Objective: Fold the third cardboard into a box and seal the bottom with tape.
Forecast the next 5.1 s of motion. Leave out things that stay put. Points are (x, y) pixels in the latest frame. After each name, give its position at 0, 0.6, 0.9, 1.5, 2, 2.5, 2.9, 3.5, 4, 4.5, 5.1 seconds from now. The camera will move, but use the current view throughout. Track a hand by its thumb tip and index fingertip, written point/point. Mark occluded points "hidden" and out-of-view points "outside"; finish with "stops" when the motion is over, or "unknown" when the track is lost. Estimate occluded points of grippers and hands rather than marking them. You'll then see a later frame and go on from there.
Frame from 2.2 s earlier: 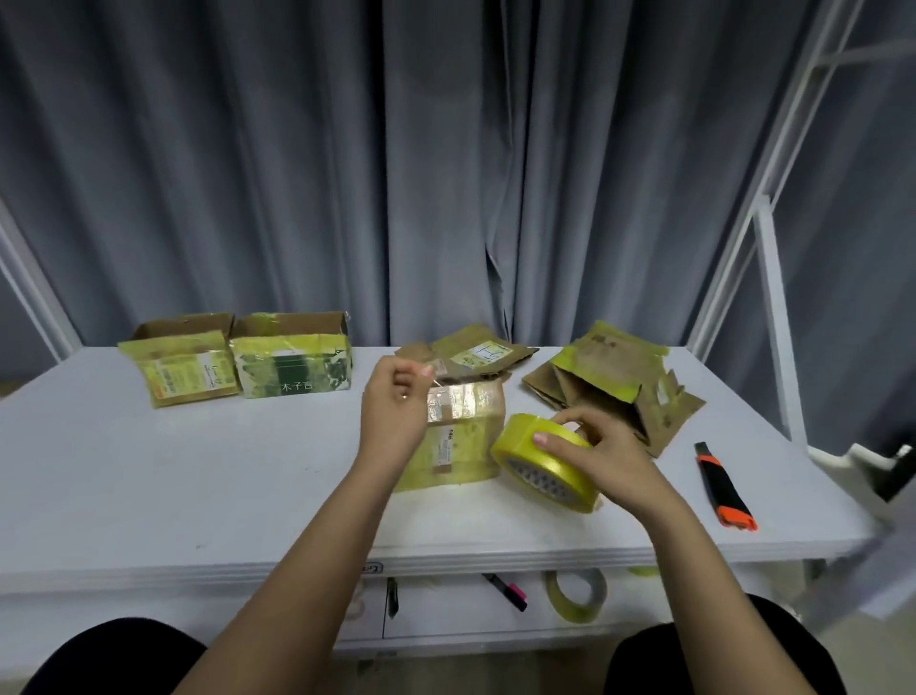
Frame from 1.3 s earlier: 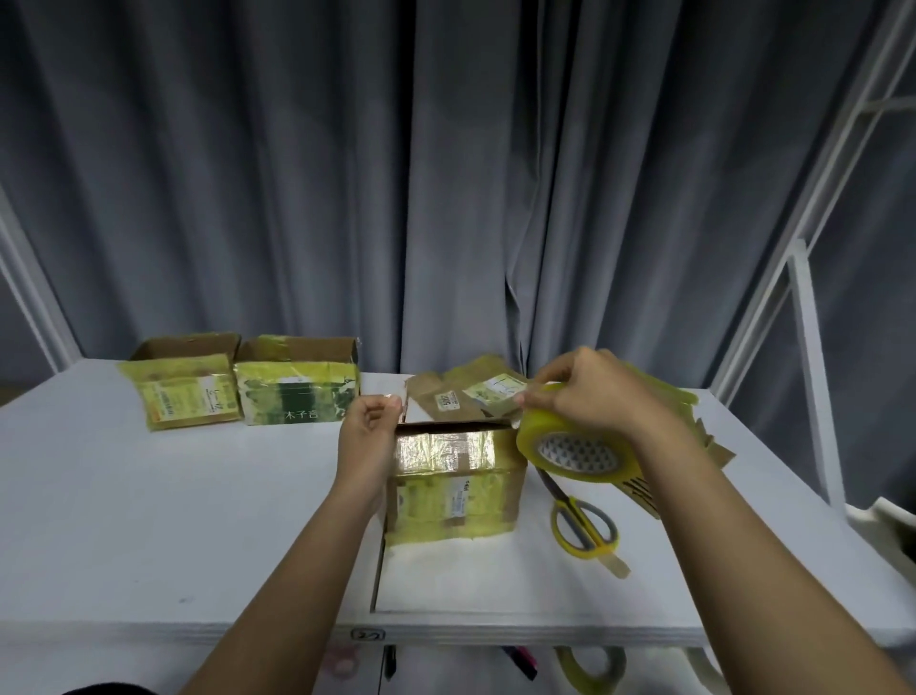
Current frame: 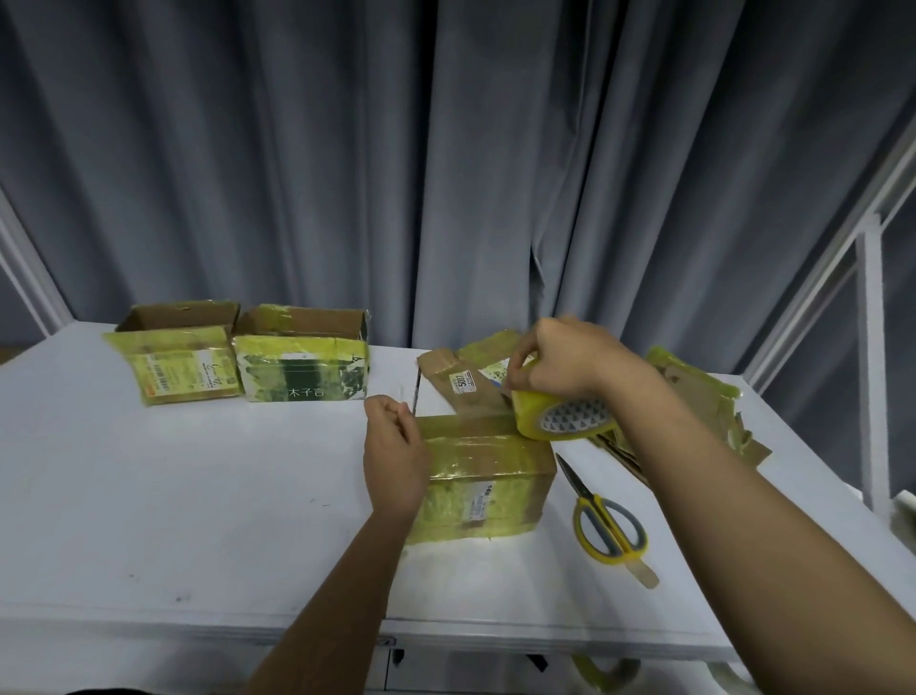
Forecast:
yellow tape roll: (567, 408) (552, 416) (540, 419) (538, 418) (535, 417) (538, 417) (538, 408) (591, 418) (608, 437) (600, 454) (596, 454)
left hand: (398, 405)/(400, 413) (369, 412)/(370, 416) (363, 430)/(378, 451) (389, 439)/(395, 467) (380, 452)/(383, 456) (389, 427)/(413, 424) (460, 459)/(432, 405) (458, 459)/(440, 421) (461, 464)/(448, 429) (463, 463)/(451, 406) (524, 464)/(515, 417)
right hand: (500, 376)/(507, 374) (484, 381)/(494, 381) (472, 385)/(484, 376) (470, 385)/(486, 378) (466, 387)/(484, 380) (469, 385)/(479, 381) (467, 379)/(503, 377) (545, 365)/(577, 387) (544, 400)/(566, 381) (538, 423)/(574, 415) (537, 419)/(565, 410)

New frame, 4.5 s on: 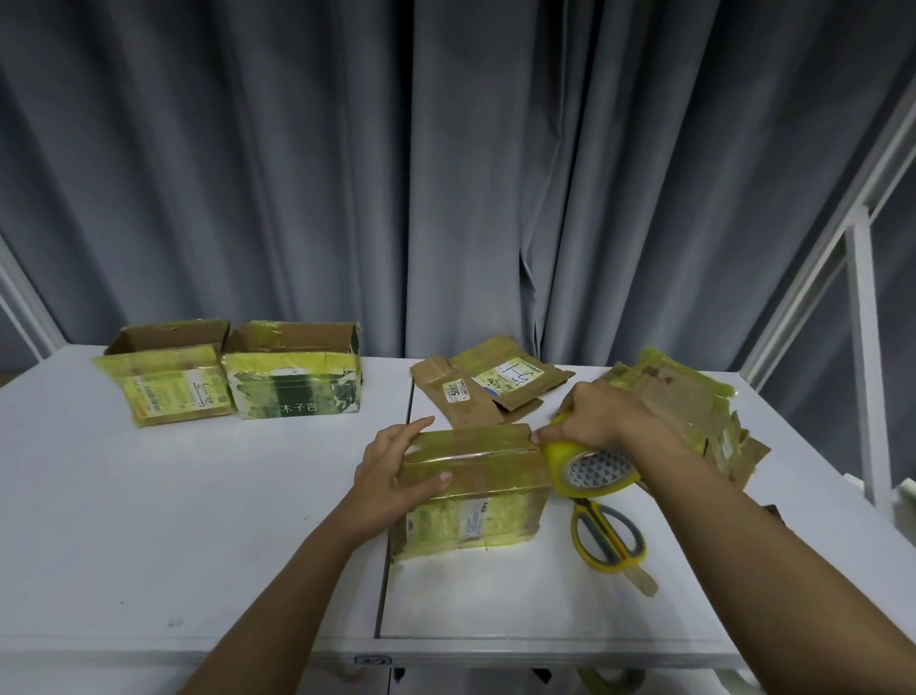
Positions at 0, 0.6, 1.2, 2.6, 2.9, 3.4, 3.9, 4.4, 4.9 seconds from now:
small cardboard box with yellow tape and label: (468, 492) (466, 484) (469, 490) (444, 433) (444, 433) (446, 431) stops
yellow tape roll: (591, 460) (588, 460) (589, 473) (421, 531) (412, 529) (398, 562) stops
yellow and grey scissors: (601, 527) (601, 527) (601, 527) (601, 527) (601, 527) (601, 527) (584, 509) (577, 483) (511, 523)
left hand: (452, 476)/(439, 418) (514, 474)/(505, 426) (481, 475)/(419, 416) (419, 478)/(421, 511) (413, 468)/(393, 513) (412, 483)/(390, 456) (421, 476)/(410, 418) (424, 475)/(408, 420) (423, 485)/(408, 424)
right hand: (528, 431)/(565, 421) (526, 427)/(556, 416) (530, 431)/(559, 424) (477, 488)/(438, 426) (461, 475)/(420, 422) (448, 482)/(434, 400) (596, 529)/(607, 520) (578, 491)/(590, 491) (507, 540)/(518, 520)

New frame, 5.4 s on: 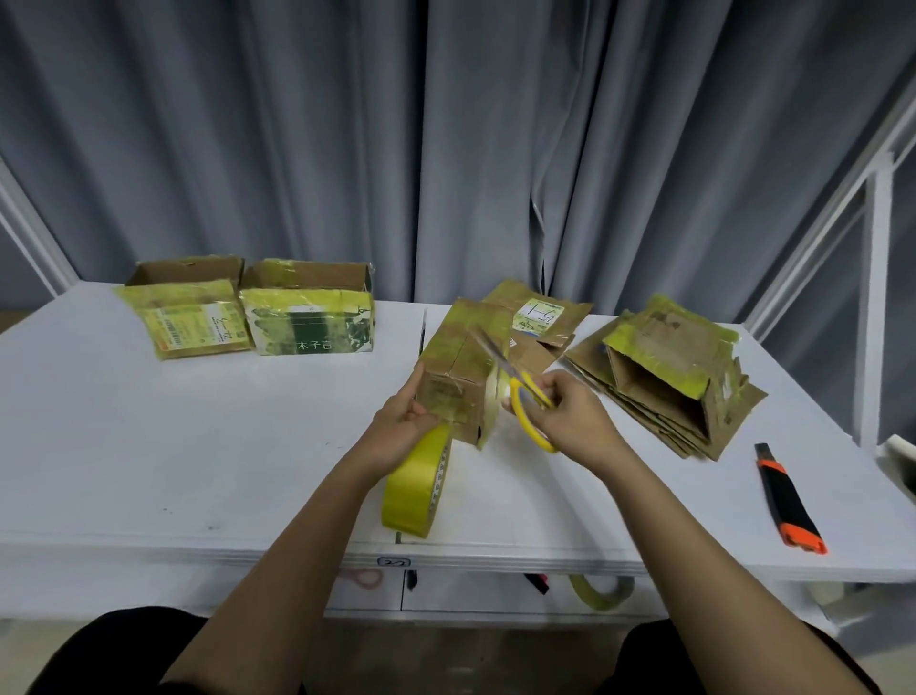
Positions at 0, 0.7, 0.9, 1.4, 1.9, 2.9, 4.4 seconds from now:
yellow tape roll: (417, 479) (414, 478) (410, 475) (403, 475) (382, 484) stops
yellow and grey scissors: (518, 387) (447, 346) (447, 345) (446, 346) (447, 345) (520, 402) (488, 436)
left hand: (437, 413)/(424, 357) (441, 422)/(429, 421) (443, 427)/(426, 424) (433, 427)/(431, 419) (423, 430)/(412, 384) (439, 407)/(442, 355) (400, 387)/(438, 351)
right hand: (506, 395)/(530, 400) (434, 362)/(464, 344) (436, 362)/(463, 341) (436, 362)/(462, 342) (433, 362)/(460, 340) (498, 406)/(536, 411) (462, 445)/(495, 443)

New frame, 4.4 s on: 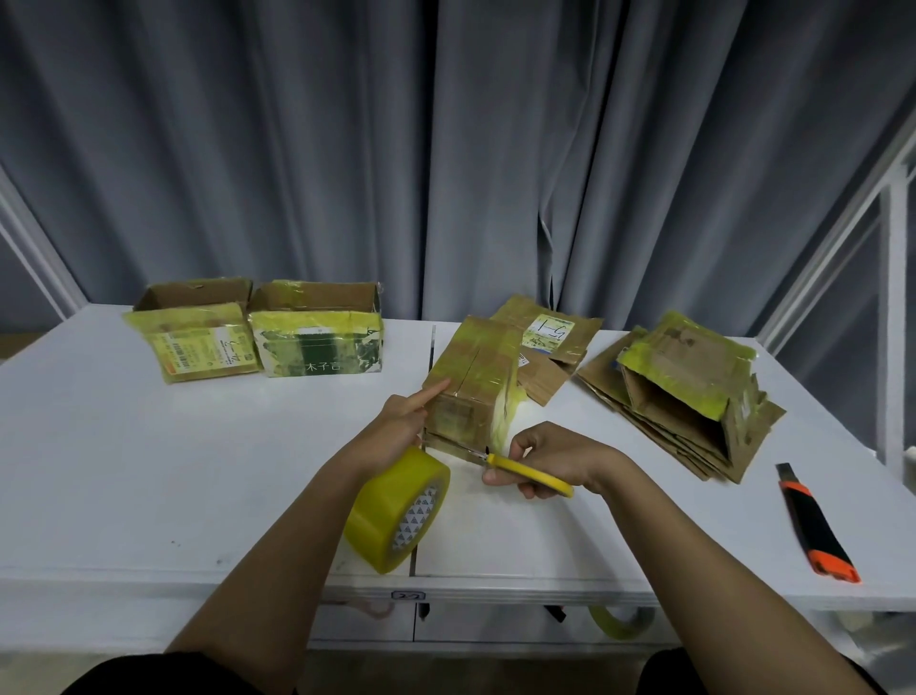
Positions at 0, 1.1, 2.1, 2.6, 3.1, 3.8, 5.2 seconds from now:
small cardboard box with yellow tape and label: (474, 387) (475, 386) (471, 384) (469, 381) (470, 384) (471, 382) (497, 407)
yellow tape roll: (398, 509) (398, 508) (403, 511) (401, 513) (403, 511) (393, 519) (358, 479)
yellow and grey scissors: (505, 466) (497, 465) (522, 496) stops
left hand: (413, 413)/(451, 375) (414, 410)/(448, 374) (405, 414)/(447, 376) (407, 414)/(446, 375) (410, 412)/(447, 376) (428, 414)/(396, 449) (484, 422)/(495, 355)
right hand: (478, 475)/(512, 472) (467, 472)/(511, 463) (442, 387)/(453, 379) (446, 413)/(458, 378) (441, 401)/(457, 383) (453, 411)/(465, 357) (495, 429)/(500, 351)

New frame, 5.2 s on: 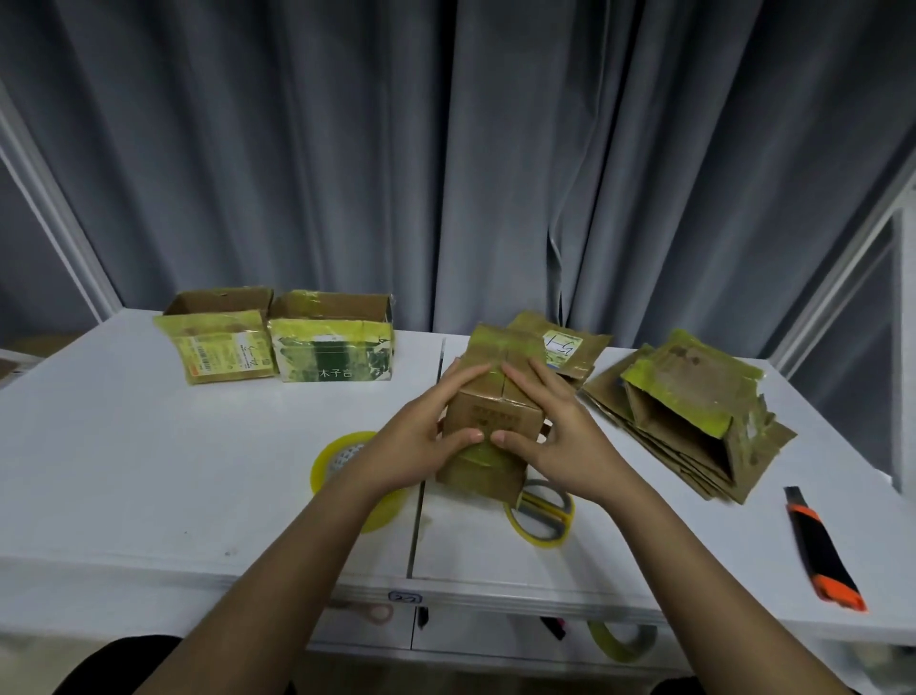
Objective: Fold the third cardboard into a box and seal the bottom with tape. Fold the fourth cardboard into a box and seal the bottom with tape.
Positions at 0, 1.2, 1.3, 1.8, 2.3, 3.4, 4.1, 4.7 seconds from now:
small cardboard box with yellow tape and label: (494, 413) (451, 345) (441, 333) (485, 354) (477, 320) (312, 326) (243, 324) (243, 324)
green printed cardboard box: (332, 337) (332, 337) (332, 337) (332, 337) (337, 337) (174, 372) (133, 362) (133, 362)
cardboard box with handwritten 5-1 label: (555, 351) (555, 351) (555, 351) (555, 351) (555, 351) (555, 351) (555, 351) (535, 363)
left hand: (481, 427)/(493, 363) (383, 343)/(395, 358) (381, 354)/(378, 359) (427, 375)/(413, 355) (345, 356)/(352, 333) (159, 380)/(174, 360) (270, 348)/(279, 320) (476, 401)/(486, 389)
right hand: (492, 435)/(499, 360) (496, 363)/(519, 337) (493, 351)/(512, 336) (509, 369)/(521, 351) (493, 332)/(504, 321) (318, 337)/(347, 321) (351, 358)/(358, 332) (526, 395)/(549, 376)

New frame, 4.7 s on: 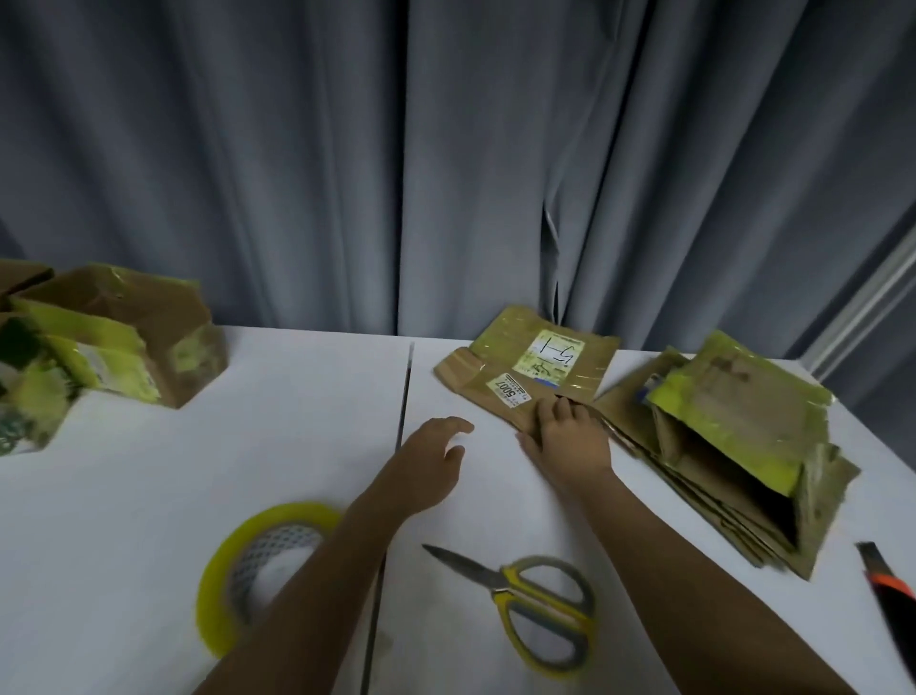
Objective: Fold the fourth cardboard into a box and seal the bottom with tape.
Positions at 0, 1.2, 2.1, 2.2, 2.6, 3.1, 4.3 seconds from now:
cardboard box with handwritten 5-1 label: (527, 373) (450, 404) (477, 425) (479, 427) (503, 437) (460, 412) (472, 392)
left hand: (456, 444)/(469, 423) (337, 422)/(309, 379) (442, 454)/(374, 340) (446, 440)/(369, 330) (440, 421)/(404, 334) (329, 361)/(382, 371) (356, 380)/(419, 399)
right hand: (521, 426)/(548, 397) (559, 412)/(557, 398) (558, 446)/(554, 392) (556, 447)/(546, 405) (585, 409)/(584, 362) (587, 429)/(547, 374) (584, 401)/(560, 408)

